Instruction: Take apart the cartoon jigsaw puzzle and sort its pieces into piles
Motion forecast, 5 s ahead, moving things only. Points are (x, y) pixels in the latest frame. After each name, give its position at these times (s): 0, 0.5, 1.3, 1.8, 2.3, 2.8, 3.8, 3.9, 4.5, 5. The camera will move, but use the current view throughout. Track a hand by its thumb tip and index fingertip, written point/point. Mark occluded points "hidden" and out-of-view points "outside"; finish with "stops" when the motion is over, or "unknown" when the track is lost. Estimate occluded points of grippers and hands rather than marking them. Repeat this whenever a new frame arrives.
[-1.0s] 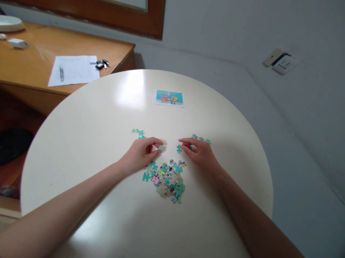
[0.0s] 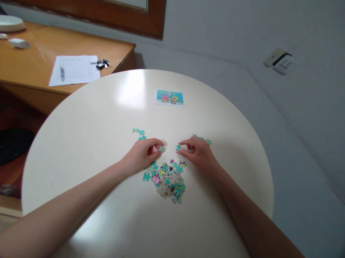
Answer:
pale green puzzle piece: (162, 149) (159, 147) hidden hidden hidden hidden (134, 135) stops
teal puzzle piece: (178, 148) (176, 146) (168, 147) (167, 146) (148, 135) (143, 133) stops
left hand: (161, 152)/(163, 149) (158, 150)/(161, 146) (171, 167)/(172, 152) (171, 168)/(169, 150) (163, 157)/(154, 139) (157, 147)/(148, 135) (150, 165)/(154, 165) (149, 165)/(153, 166) stops
right hand: (178, 150)/(179, 146) (177, 149)/(177, 148) (173, 155)/(166, 146) (175, 151)/(169, 141) (176, 151)/(169, 142) (177, 152)/(170, 147) (173, 163)/(173, 161) (173, 163)/(173, 161) (172, 163)/(172, 161) (172, 188)/(170, 180)

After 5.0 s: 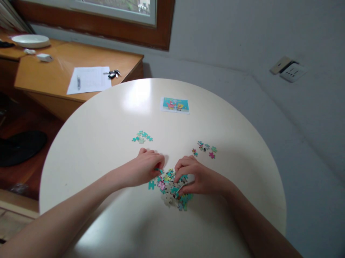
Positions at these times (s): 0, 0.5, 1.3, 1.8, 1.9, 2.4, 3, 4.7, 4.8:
turquoise puzzle piece: (161, 171) (163, 166) hidden hidden hidden hidden hidden (132, 126) (132, 126)
teal puzzle piece: hidden hidden (180, 163) (177, 165) (176, 163) (141, 130) (132, 133) stops
left hand: (155, 171)/(157, 172) (162, 167)/(160, 170) (175, 169)/(171, 177) (176, 166)/(174, 173) (175, 165)/(173, 171) (138, 129)/(137, 136) (130, 133)/(128, 139) (132, 127)/(133, 128) (133, 128)/(133, 128)
right hand: (177, 195)/(176, 186) (177, 180)/(174, 181) (180, 161)/(175, 160) (181, 163)/(168, 156) (183, 162)/(170, 155) (183, 160)/(173, 155) (182, 161)/(173, 158) stops

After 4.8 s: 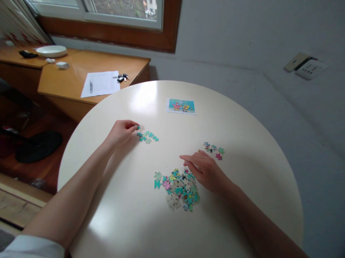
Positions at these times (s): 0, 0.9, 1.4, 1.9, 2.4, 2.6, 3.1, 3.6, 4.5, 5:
mint green patterned puzzle piece: (157, 176) (157, 176) (157, 176) (157, 176) (160, 177) (159, 175) (160, 170) stops
teal and black puzzle piece: hidden hidden hidden hidden (175, 174) (176, 174) (178, 173) (191, 160) (212, 138) (215, 140)
left hand: (140, 128)/(140, 128) (141, 130)/(140, 132) (162, 146)/(153, 151) (169, 168)/(159, 169) (164, 177)/(160, 175) (162, 178)/(161, 176) (164, 173)/(161, 173) (160, 170)/(160, 172) stops
right hand: (187, 162)/(179, 159) (185, 163)/(179, 161) (179, 175)/(174, 171) (179, 174)/(173, 170) (179, 174)/(177, 174) (180, 174)/(178, 174) (181, 173)/(180, 174) (179, 175)/(182, 177) (214, 140)/(211, 138) (218, 139)/(213, 138)

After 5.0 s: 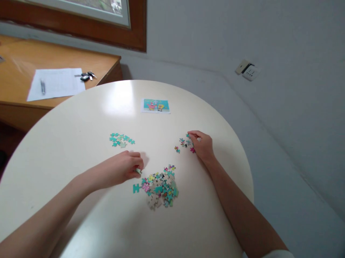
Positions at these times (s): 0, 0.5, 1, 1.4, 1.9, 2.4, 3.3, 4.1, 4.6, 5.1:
mint green patterned puzzle piece: (139, 171) (139, 171) (139, 167) (141, 164) (140, 167) (140, 161) (137, 160) stops
yellow-green puzzle piece: (151, 178) (151, 178) (151, 178) (151, 178) (152, 179) (152, 177) (166, 155) (184, 152) hidden hidden
left hand: (139, 173)/(137, 175) (140, 173)/(137, 175) (141, 168)/(138, 170) (143, 164)/(137, 168) (139, 162)/(138, 167) (138, 158)/(135, 162) (138, 154)/(138, 159) (138, 153)/(135, 157) (141, 153)/(136, 160) (141, 153)/(134, 161)
right hand: (190, 135)/(187, 134) (190, 136)/(188, 136) (189, 136)/(187, 136) (157, 166)/(152, 165) (152, 182)/(151, 179) (152, 180)/(152, 180) (166, 153)/(164, 152) (184, 150)/(183, 148) (176, 157)/(177, 157) (171, 168)/(173, 169)

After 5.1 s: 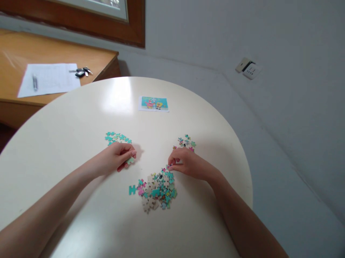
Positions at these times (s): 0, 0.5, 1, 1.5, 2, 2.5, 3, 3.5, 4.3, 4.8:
purple multicolored puzzle piece: (169, 167) (170, 163) (171, 161) (171, 161) (190, 135) (194, 137) stops
left hand: (137, 153)/(130, 162) (138, 153)/(131, 161) (138, 153)/(131, 161) (139, 153)/(131, 161) (139, 153)/(131, 162) (139, 158)/(133, 161) (138, 155)/(134, 159) (141, 161)/(136, 163) stops
right hand: (169, 169)/(171, 169) (171, 164)/(174, 165) (171, 163)/(169, 164) (171, 164)/(170, 165) (191, 137)/(189, 138) (194, 137)/(193, 138) (195, 137)/(195, 136) (164, 168)/(164, 171) (167, 176)/(163, 173) (169, 175)/(166, 175)

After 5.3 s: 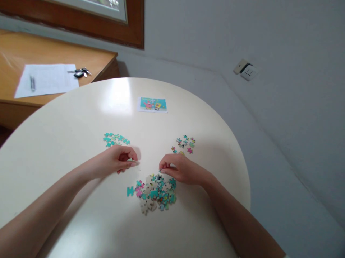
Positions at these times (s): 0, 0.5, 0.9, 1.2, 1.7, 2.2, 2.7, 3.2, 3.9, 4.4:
magenta and teal puzzle piece: (161, 171) (183, 137) (198, 137) (197, 137) (196, 138) (196, 139) (196, 139) (196, 139) hidden hidden
green and white puzzle piece: hidden hidden hidden hidden hidden (158, 178) (158, 180) (164, 167) (173, 142) (171, 144)
left hand: (139, 164)/(134, 164) (140, 162)/(133, 164) (140, 163)/(133, 164) (139, 163)/(134, 164) (140, 162)/(133, 163) (138, 157)/(135, 161) stops
right hand: (162, 171)/(162, 174) (184, 138)/(181, 138) (199, 134)/(197, 136) (198, 135)/(196, 137) (197, 137)/(196, 138) (162, 162)/(160, 162) (157, 183)/(160, 181) (162, 165)/(166, 166) (174, 142)/(174, 143) (171, 144)/(170, 147)

